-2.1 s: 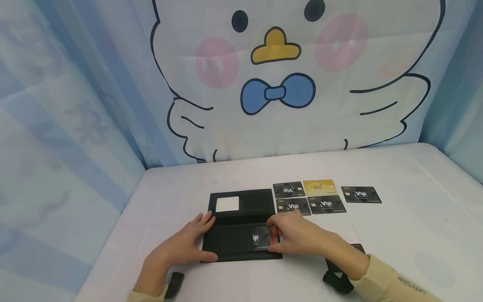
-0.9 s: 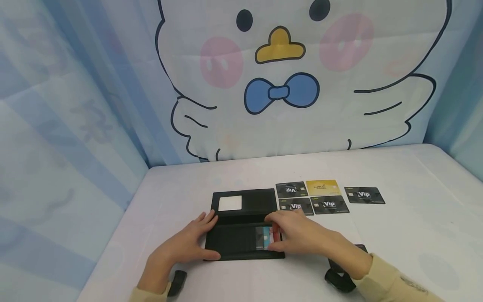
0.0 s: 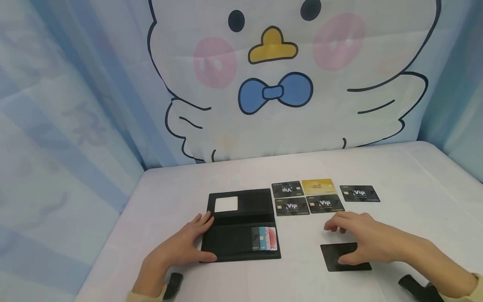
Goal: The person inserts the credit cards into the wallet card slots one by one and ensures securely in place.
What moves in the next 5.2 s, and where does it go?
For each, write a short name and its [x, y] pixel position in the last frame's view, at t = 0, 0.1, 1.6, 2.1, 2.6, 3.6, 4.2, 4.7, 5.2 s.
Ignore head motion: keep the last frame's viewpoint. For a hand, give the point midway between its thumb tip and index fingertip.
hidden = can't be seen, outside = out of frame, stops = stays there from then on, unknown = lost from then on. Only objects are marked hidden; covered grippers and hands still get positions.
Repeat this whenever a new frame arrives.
plain black chip card: [344, 257] [344, 257] [341, 249] [341, 250] [326, 237] [291, 226] [267, 229] [258, 234] [257, 235]
right hand: [329, 246] [336, 250] [349, 247] [348, 249] [334, 235] [301, 225] [279, 227] [273, 231] [272, 231]

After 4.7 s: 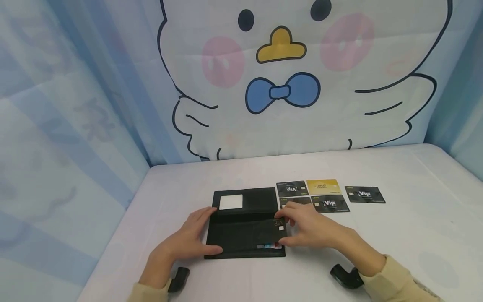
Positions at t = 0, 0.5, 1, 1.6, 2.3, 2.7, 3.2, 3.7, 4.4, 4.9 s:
plain black chip card: [268, 232] [267, 233] [266, 233] [266, 234] [267, 233] [266, 234] [263, 235] [263, 236] [257, 237] [255, 237]
left hand: [222, 225] [222, 214] [224, 218] [223, 216] [225, 219] [225, 220] [225, 220] [223, 226] [224, 226] unknown
right hand: [278, 230] [277, 230] [275, 230] [275, 231] [276, 229] [274, 231] [267, 235] [272, 236] [258, 237] [255, 237]

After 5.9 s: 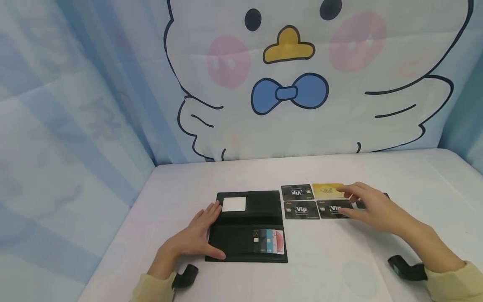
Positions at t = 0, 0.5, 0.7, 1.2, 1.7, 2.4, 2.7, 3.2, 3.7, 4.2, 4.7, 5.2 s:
black VIP card: [362, 203] [362, 203] [374, 200] [375, 200] [378, 201] [375, 200] [369, 191] [330, 193] [295, 198] [285, 202] [279, 202] [276, 202]
right hand: [337, 200] [376, 199] [381, 199] [382, 201] [387, 202] [384, 201] [376, 192] [338, 193] [303, 197] [294, 199] [286, 202] [281, 202]

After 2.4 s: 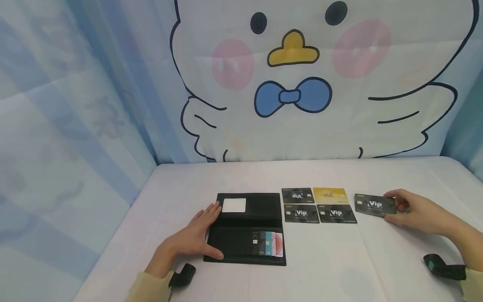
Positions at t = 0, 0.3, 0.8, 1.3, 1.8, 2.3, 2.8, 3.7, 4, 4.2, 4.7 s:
black VIP card: [375, 206] [370, 196] [330, 197] [296, 201] [286, 204] [280, 204] [276, 205] stops
right hand: [384, 206] [377, 198] [339, 198] [304, 200] [294, 202] [287, 204] [281, 204] [277, 204] [288, 198] [298, 199] [329, 203]

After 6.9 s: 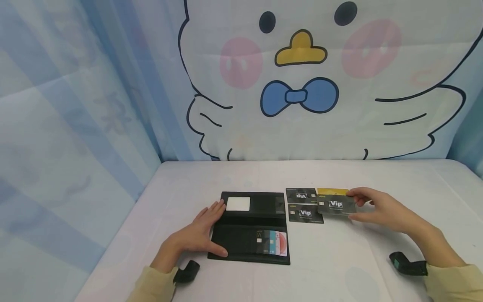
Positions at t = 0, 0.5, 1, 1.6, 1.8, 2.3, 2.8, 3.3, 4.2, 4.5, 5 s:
black VIP card: [337, 205] [308, 200] [297, 198] [287, 202] [287, 202] [279, 205] [278, 205] stops
right hand: [346, 206] [319, 201] [306, 198] [297, 201] [296, 202] [285, 205] [285, 205] [278, 204] [284, 203] [299, 203] [313, 211]

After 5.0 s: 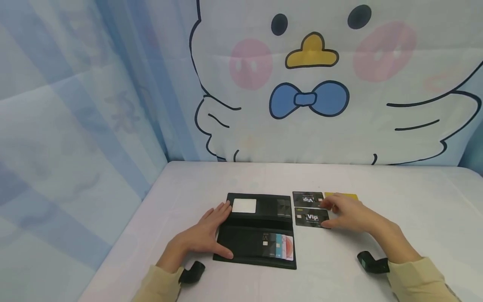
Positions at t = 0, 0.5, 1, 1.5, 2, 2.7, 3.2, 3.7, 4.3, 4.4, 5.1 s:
black VIP card: [312, 217] [312, 218] [312, 217] [314, 217] [306, 209] [289, 203] [286, 206] [282, 207] [278, 206] stops
right hand: [320, 215] [321, 217] [320, 217] [320, 216] [314, 208] [295, 203] [291, 205] [290, 208] [280, 207] stops

